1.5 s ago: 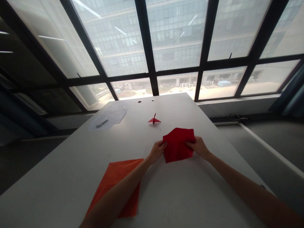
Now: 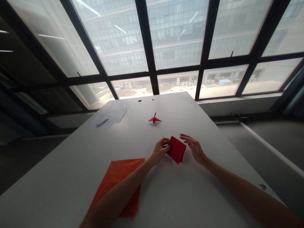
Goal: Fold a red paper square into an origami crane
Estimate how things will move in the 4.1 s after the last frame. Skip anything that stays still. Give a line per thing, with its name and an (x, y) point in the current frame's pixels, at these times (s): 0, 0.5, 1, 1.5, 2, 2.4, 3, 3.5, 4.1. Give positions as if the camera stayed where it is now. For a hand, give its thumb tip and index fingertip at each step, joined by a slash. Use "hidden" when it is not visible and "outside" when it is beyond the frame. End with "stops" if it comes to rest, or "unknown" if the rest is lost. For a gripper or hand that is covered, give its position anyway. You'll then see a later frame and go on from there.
left hand: (173, 146)/(171, 142) (176, 148)/(177, 145) (174, 145)/(172, 145) (170, 141)/(170, 140) (172, 143)/(172, 140) (181, 163)/(184, 149) (177, 154)/(183, 148) (174, 151)/(179, 144) (173, 153)/(180, 150)
right hand: (185, 143)/(180, 138) (181, 146)/(179, 139) (180, 146)/(179, 138) (178, 150)/(172, 145) (180, 145)/(180, 137) (184, 146)/(181, 143) (184, 148)/(184, 150) (183, 147)/(183, 147) (185, 151)/(180, 148)

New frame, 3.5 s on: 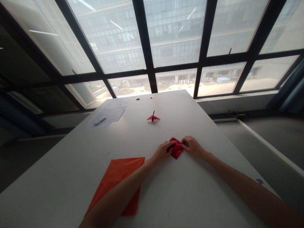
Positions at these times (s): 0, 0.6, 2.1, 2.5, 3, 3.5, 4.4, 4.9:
red origami paper sheet: (176, 148) (176, 147) (173, 149) (173, 150) (174, 142) (174, 143) (173, 140) (175, 145)
left hand: (173, 149)/(178, 142) (172, 151)/(179, 147) (171, 147)/(170, 140) (171, 148)/(170, 143) (169, 147)/(173, 146) (172, 146)/(174, 145) (172, 148)/(178, 144) (173, 148)/(176, 148)
right hand: (182, 145)/(182, 145) (184, 149)/(179, 146) (179, 147)/(177, 144) (180, 147)/(176, 142) (181, 145)/(177, 147) (180, 145)/(179, 146) (180, 149)/(176, 143) (181, 144)/(179, 142)

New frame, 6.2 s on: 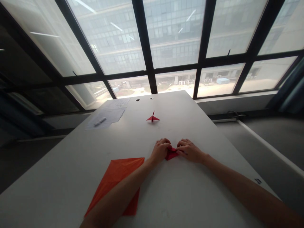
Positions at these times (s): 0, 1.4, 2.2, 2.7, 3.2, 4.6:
red origami paper sheet: (172, 153) (176, 139) (174, 142) stops
left hand: (168, 146)/(173, 149) (172, 148)/(174, 146) (173, 148)/(174, 149) (169, 141)/(166, 143) (170, 142)/(168, 137) (166, 138)/(167, 135)
right hand: (178, 152)/(176, 152) (183, 140)/(182, 142) (180, 141)/(179, 137) (179, 142)/(179, 134) (179, 144)/(176, 141) (184, 140)/(179, 138)

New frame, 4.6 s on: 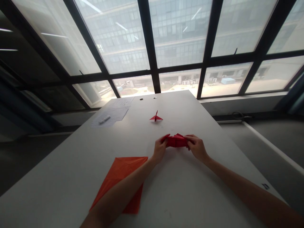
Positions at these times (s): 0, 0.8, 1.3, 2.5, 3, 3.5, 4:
red origami paper sheet: (177, 141) (177, 143) (178, 143) (177, 142) (181, 146) (179, 148) (175, 143)
left hand: (169, 138)/(170, 135) (171, 143)/(173, 140) (174, 143)/(172, 137) (174, 143)/(173, 140) (179, 148)/(179, 141) (181, 150)/(181, 144) (177, 143)/(178, 140)
right hand: (187, 140)/(183, 138) (186, 144)/(179, 141) (188, 142)/(182, 139) (190, 135)/(187, 128) (181, 144)/(181, 141) (181, 142)/(181, 136) (179, 147)/(179, 142)

